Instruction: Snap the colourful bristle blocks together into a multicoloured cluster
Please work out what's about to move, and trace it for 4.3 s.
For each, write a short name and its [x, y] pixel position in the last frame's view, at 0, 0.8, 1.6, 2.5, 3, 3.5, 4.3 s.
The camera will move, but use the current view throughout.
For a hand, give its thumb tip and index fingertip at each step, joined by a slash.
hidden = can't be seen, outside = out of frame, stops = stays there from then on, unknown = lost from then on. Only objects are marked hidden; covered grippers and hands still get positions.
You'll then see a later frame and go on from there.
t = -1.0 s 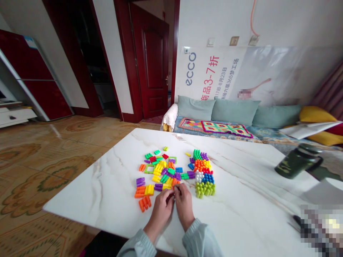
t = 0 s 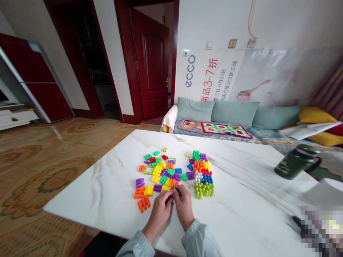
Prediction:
left hand: [171, 198]/[175, 194] [171, 198]/[175, 194] [170, 200]/[175, 190] [178, 200]/[173, 177] [176, 197]/[171, 178] stops
right hand: [175, 189]/[173, 191] [175, 189]/[173, 192] [175, 189]/[174, 182] [184, 176]/[184, 169] [203, 152]/[204, 151] [181, 160]/[182, 156] [190, 169]/[192, 167]

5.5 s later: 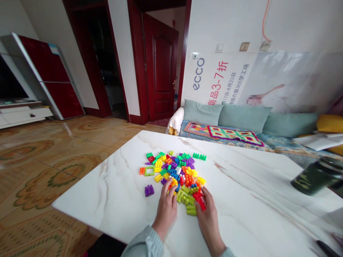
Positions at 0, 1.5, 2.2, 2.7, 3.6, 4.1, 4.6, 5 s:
pile of colourful bristle blocks: [178, 178] [177, 179] [180, 182] [181, 186] [164, 176] [154, 172] stops
left hand: [172, 195]/[178, 186] [157, 160]/[150, 154] [178, 162]/[174, 153] [182, 164]/[181, 154] [161, 210]/[163, 182] [158, 201]/[159, 185] [178, 209]/[179, 206] [166, 197]/[168, 197]
right hand: [198, 200]/[202, 189] [209, 176]/[210, 172] [184, 159]/[188, 154] [181, 164]/[178, 157] [174, 177]/[178, 168] [160, 170]/[164, 164] [194, 154]/[194, 153] [176, 150]/[176, 149]

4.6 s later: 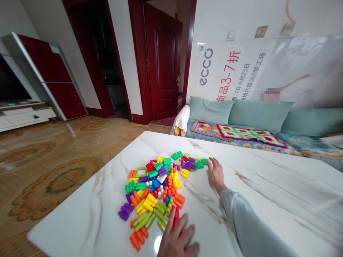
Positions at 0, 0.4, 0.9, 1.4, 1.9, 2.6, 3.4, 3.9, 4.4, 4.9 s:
pile of colourful bristle blocks: [160, 189] [157, 188] [156, 188] [152, 192] [155, 186] [151, 172] [155, 187] [153, 185] [160, 193] [184, 202]
left hand: [197, 245]/[197, 239] [178, 224]/[181, 225] [177, 222]/[181, 225] [178, 226]/[181, 226] [186, 212]/[183, 203] [191, 167]/[189, 160] [140, 158]/[142, 155] [127, 173]/[131, 168] [148, 175]/[149, 170] [181, 181]/[182, 175]
right hand: [209, 161]/[208, 159] [186, 156]/[185, 154] [183, 163]/[181, 158] [187, 189]/[181, 178] [200, 203]/[206, 189] [201, 203]/[206, 189] [202, 202]/[206, 189] [181, 177]/[184, 168] [174, 178]/[176, 167] [198, 183]/[196, 177]

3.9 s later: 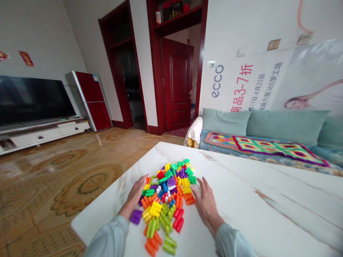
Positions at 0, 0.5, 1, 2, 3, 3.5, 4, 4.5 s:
pile of colourful bristle blocks: [167, 194] [173, 203] [197, 215] [207, 210] [209, 213] [207, 212] [215, 218] [211, 226]
left hand: [145, 179]/[148, 176] [163, 183]/[164, 179] [194, 192]/[194, 187] [184, 164]/[185, 165] [202, 164]/[195, 157] [209, 173]/[208, 172] [225, 182]/[225, 180] [209, 211]/[210, 198]
right hand: [194, 188]/[197, 180] [186, 189]/[188, 178] [211, 197]/[209, 190] [218, 179]/[216, 173] [237, 190]/[227, 186] [235, 189]/[225, 186] [236, 189]/[226, 185] [231, 190]/[223, 185]

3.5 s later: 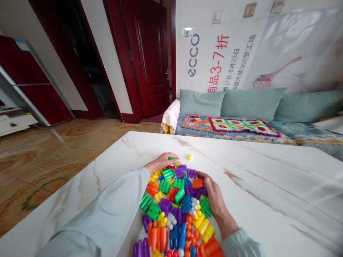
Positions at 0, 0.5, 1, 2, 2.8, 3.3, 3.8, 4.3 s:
pile of colourful bristle blocks: [175, 208] [184, 213] [175, 231] [178, 224] [178, 226] [172, 226] [175, 225] [168, 227]
green three-prong block: hidden hidden hidden hidden hidden [172, 200] [235, 246] [201, 236]
left hand: [180, 161]/[180, 160] [196, 168]/[197, 166] [169, 220]/[173, 199] [153, 220]/[151, 200] [151, 220]/[151, 200] [151, 219]/[150, 200] [149, 218]/[148, 199] outside
right hand: [205, 178]/[196, 174] [205, 177]/[197, 172] [200, 179]/[194, 173] [195, 191]/[194, 182] [197, 197]/[193, 192] [175, 204]/[171, 198] outside/[228, 245] [203, 247]/[201, 228]

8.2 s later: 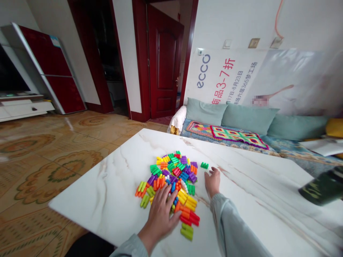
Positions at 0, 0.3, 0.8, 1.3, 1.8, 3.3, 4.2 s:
green three-prong block: [155, 170] [155, 170] [158, 170] [157, 166] [183, 180] [205, 169] [204, 170]
left hand: [177, 210]/[177, 190] [177, 210]/[177, 192] [156, 174]/[157, 163] [156, 168]/[158, 164] [184, 181]/[181, 175] [173, 202]/[172, 187] [174, 201]/[171, 187]
right hand: [207, 172]/[210, 168] [200, 188]/[200, 185] [200, 189]/[198, 188] [200, 189]/[197, 188] [198, 188]/[195, 187] [207, 171]/[207, 169] [195, 190]/[194, 189]

